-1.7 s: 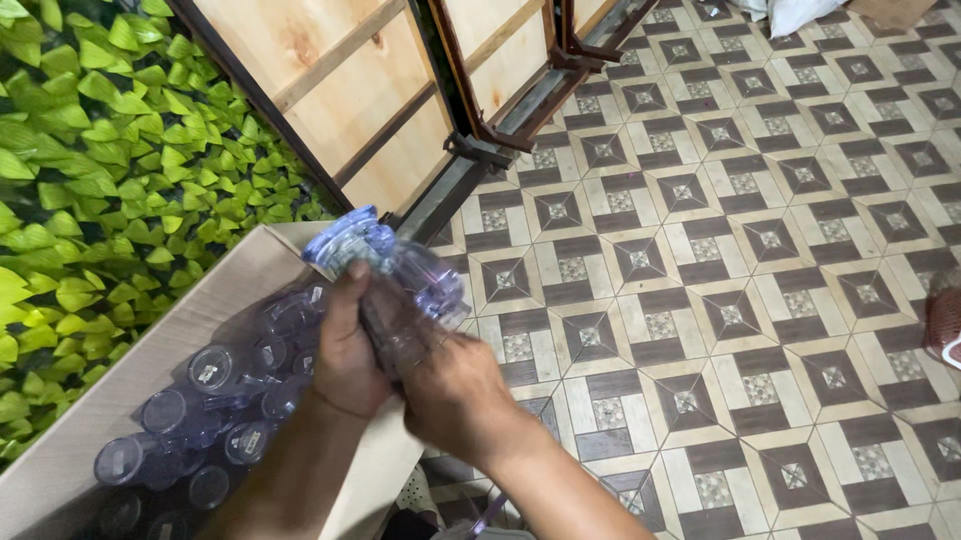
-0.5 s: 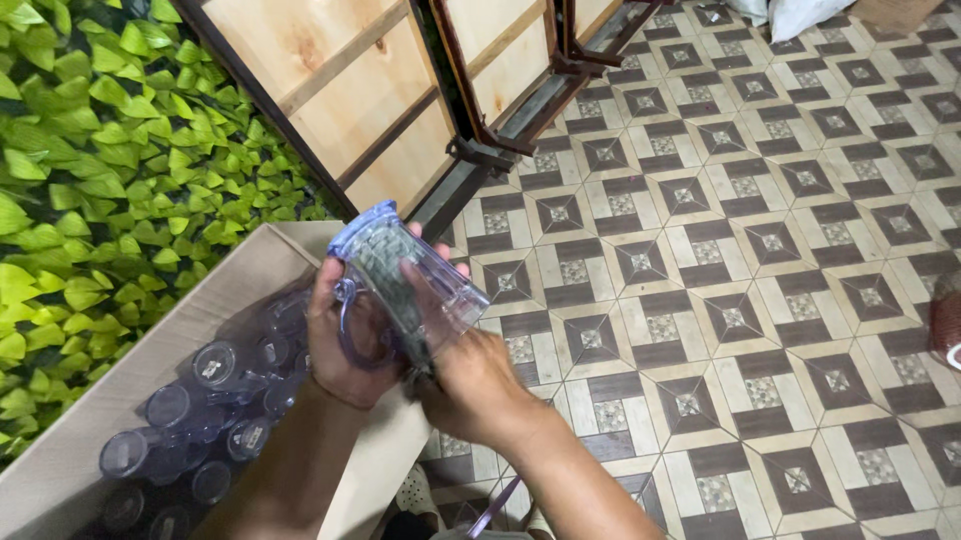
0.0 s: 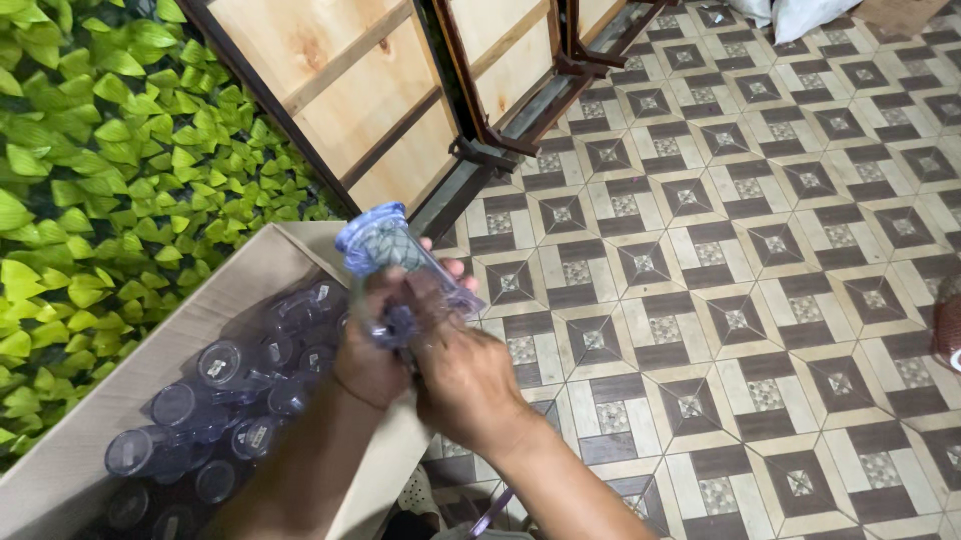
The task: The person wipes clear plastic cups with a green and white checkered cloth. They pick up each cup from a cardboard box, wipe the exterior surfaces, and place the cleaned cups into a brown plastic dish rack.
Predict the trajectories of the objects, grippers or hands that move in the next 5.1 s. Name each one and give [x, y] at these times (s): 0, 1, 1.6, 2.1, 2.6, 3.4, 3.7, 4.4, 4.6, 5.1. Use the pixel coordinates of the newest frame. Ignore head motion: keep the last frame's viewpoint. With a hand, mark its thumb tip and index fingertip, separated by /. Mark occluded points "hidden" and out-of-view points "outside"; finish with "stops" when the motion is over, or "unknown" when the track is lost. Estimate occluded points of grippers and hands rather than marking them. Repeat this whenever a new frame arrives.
clear bluish footed plastic mug: [402, 276] [381, 284] [376, 279] [374, 270] [363, 270] [321, 274] [211, 250] [247, 378] [255, 425] [73, 500]
green and white checkered cloth: [390, 262] [378, 320] [368, 287] [366, 280] [360, 306] [322, 283] [374, 338] [322, 362] [267, 349] [197, 392]
left hand: [399, 277]/[427, 258] [343, 277]/[402, 237] [306, 254]/[406, 230] [357, 272]/[405, 254] [355, 270]/[374, 226] [273, 275]/[345, 242] [163, 258]/[213, 233] [311, 397]/[268, 355] [316, 422]/[261, 381] [189, 504]/[129, 469]
right hand: [438, 362]/[420, 276] [396, 410]/[394, 294] [427, 386]/[390, 297] [415, 363]/[378, 303] [387, 391]/[373, 279] [359, 367]/[334, 290] [405, 368]/[395, 323] [372, 398]/[315, 364] [291, 375]/[254, 339] [225, 406]/[186, 372]

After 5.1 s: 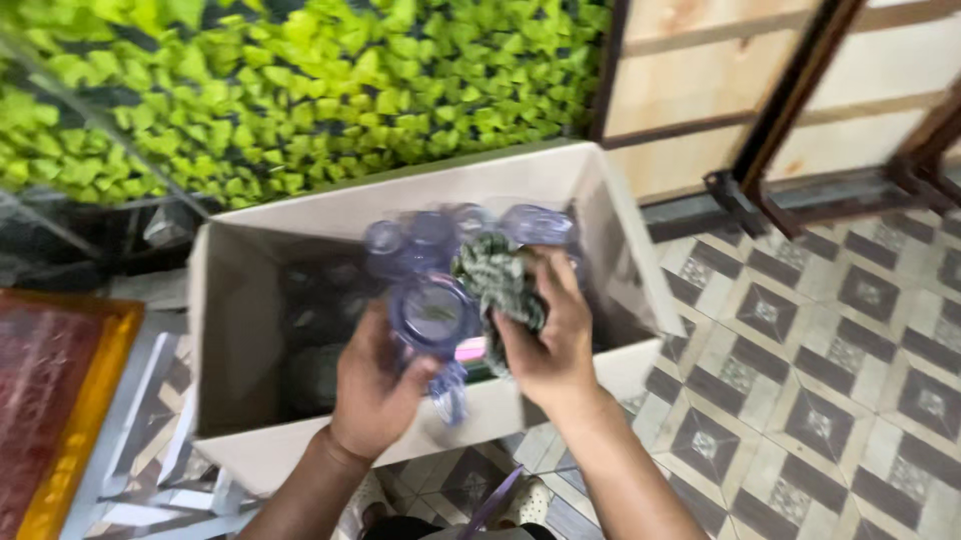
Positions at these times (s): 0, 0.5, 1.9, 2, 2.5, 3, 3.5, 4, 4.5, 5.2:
clear bluish footed plastic mug: [435, 322] [131, 382] outside outside outside outside hidden hidden hidden hidden
green and white checkered cloth: [499, 285] [206, 345] [51, 439] [55, 439] [58, 414] [160, 366] [441, 378] [669, 387] [721, 391] [730, 374]
clear faceted plastic mug: [538, 226] [538, 226] [538, 226] [538, 226] [538, 226] [538, 226] [538, 226] [538, 226] [538, 226] [634, 274]
left hand: [435, 358]/[414, 298] [153, 369]/[124, 349] outside outside outside [119, 390]/[85, 359] [414, 371]/[399, 322] [521, 354]/[520, 326] [578, 321]/[571, 289] [613, 300]/[622, 259]
right hand: [504, 310]/[506, 266] [227, 362]/[211, 314] [68, 442]/[56, 389] [67, 443]/[58, 388] [62, 404]/[75, 349] [172, 369]/[194, 313] [513, 344]/[460, 338] [677, 385]/[712, 335] [732, 388]/[774, 346] [731, 377]/[760, 336]

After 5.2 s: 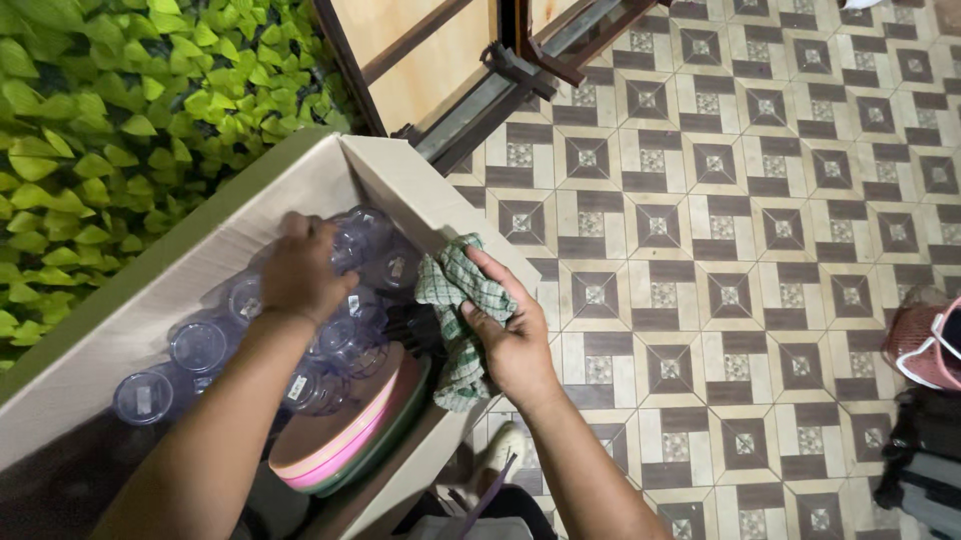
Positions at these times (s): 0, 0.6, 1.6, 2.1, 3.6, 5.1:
green and white checkered cloth: [459, 307] [588, 309] [667, 349] [641, 282] [617, 288] [594, 308]
clear faceted plastic mug: [351, 239] [508, 327] [587, 355] [556, 375] [568, 387] [548, 398]
left hand: [354, 273]/[333, 227] [465, 328]/[490, 276] [571, 370]/[555, 308] [568, 347]/[578, 301] [578, 389]/[584, 306] [564, 397]/[550, 323]
right hand: [463, 309]/[467, 254] [599, 368]/[585, 289] [657, 384]/[668, 323] [615, 364]/[625, 289] [621, 329]/[623, 274] [611, 357]/[634, 311]

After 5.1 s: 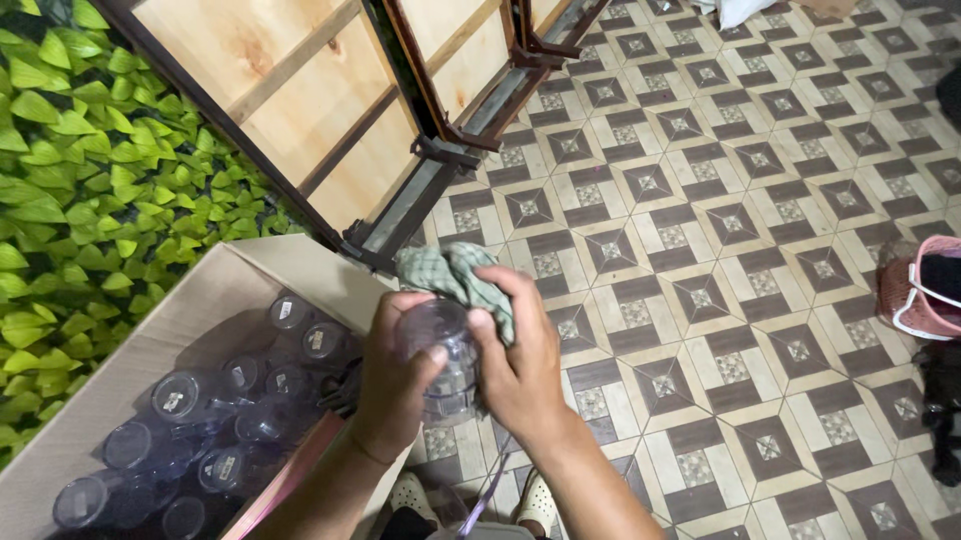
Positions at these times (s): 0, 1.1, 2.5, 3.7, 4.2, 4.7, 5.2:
green and white checkered cloth: [453, 278] [446, 316] [523, 307] [430, 297] [434, 302] [424, 303] [429, 293]
clear faceted plastic mug: [440, 357] [404, 345] [416, 344] [378, 311] [373, 300] [371, 295] [372, 311]
left hand: [439, 344]/[432, 302] [383, 295]/[419, 279] [397, 316]/[409, 289] [373, 306]/[367, 259] [331, 293]/[361, 253] [326, 292]/[365, 253] [309, 296]/[368, 260]
right hand: [476, 311]/[485, 273] [459, 374]/[465, 347] [503, 290]/[544, 286] [439, 361]/[419, 288] [437, 354]/[415, 288] [448, 343]/[419, 286] [411, 363]/[406, 310]

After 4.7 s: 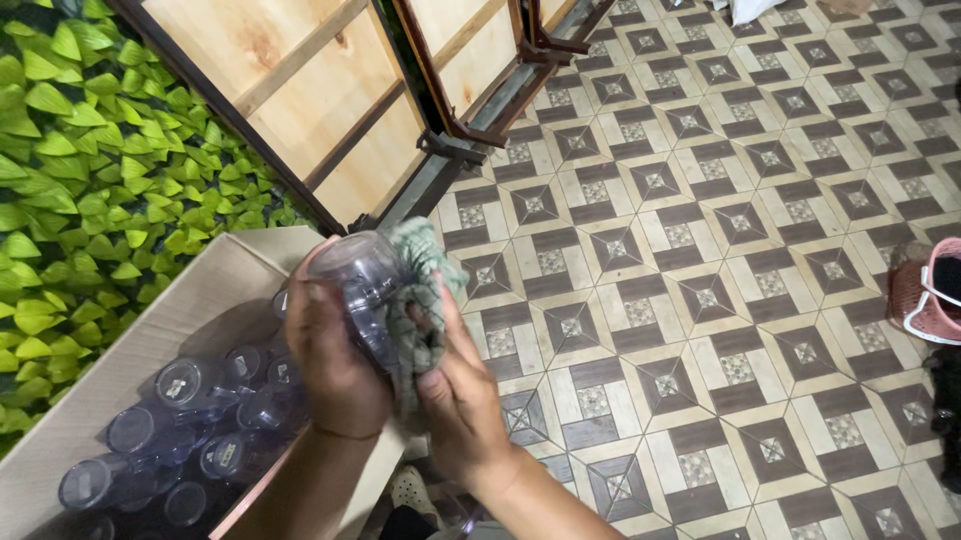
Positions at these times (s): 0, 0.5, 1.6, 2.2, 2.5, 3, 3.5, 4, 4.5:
green and white checkered cloth: [420, 300] [425, 290] [432, 297] [437, 325] [451, 327] [453, 331] [455, 304] [450, 303] [466, 299]
clear faceted plastic mug: [368, 293] [369, 308] [378, 299] [391, 310] [385, 298] [403, 299] [413, 296] [423, 311] [429, 314]
left hand: [323, 288]/[363, 251] [306, 293]/[366, 257] [326, 299]/[362, 241] [379, 324]/[388, 261] [383, 325]/[383, 252] [384, 304]/[387, 253] [367, 302]/[366, 255] [414, 322]/[404, 267] [423, 329]/[425, 266]
right hand: [443, 341]/[416, 284] [408, 360]/[402, 307] [442, 331]/[431, 272] [447, 349]/[442, 275] [476, 320]/[454, 256] [477, 360]/[478, 284] [470, 364]/[486, 287] [482, 303]/[465, 243] [485, 300]/[459, 239]

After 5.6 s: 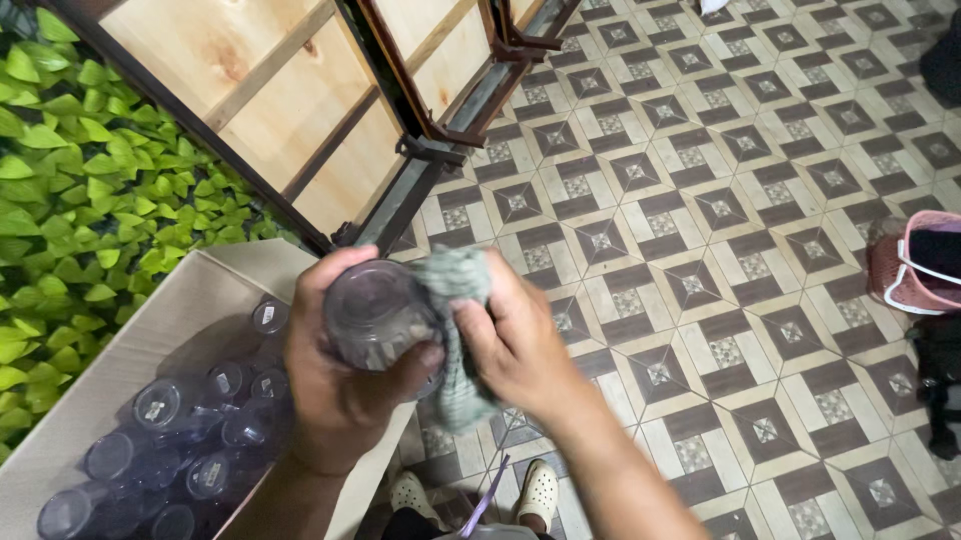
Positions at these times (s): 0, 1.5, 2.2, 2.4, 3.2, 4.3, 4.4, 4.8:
green and white checkered cloth: [456, 330] [452, 336] [432, 323] [443, 359] [457, 365] [464, 346] [461, 341] [457, 341]
clear faceted plastic mug: [380, 318] [394, 333] [371, 333] [370, 329] [403, 364] [398, 349] stops
left hand: [437, 353]/[373, 256] [433, 369]/[397, 281] [405, 335]/[376, 274] [346, 320]/[349, 264] [353, 386]/[373, 305] [360, 379]/[381, 267] [360, 339]/[392, 293] [336, 311]/[386, 274]
right hand: [460, 302]/[447, 266] [452, 303]/[436, 287] [446, 316]/[454, 284] [444, 326]/[434, 278] [434, 341]/[425, 312] [462, 338]/[445, 308] [476, 336]/[451, 305] [474, 329]/[448, 301]

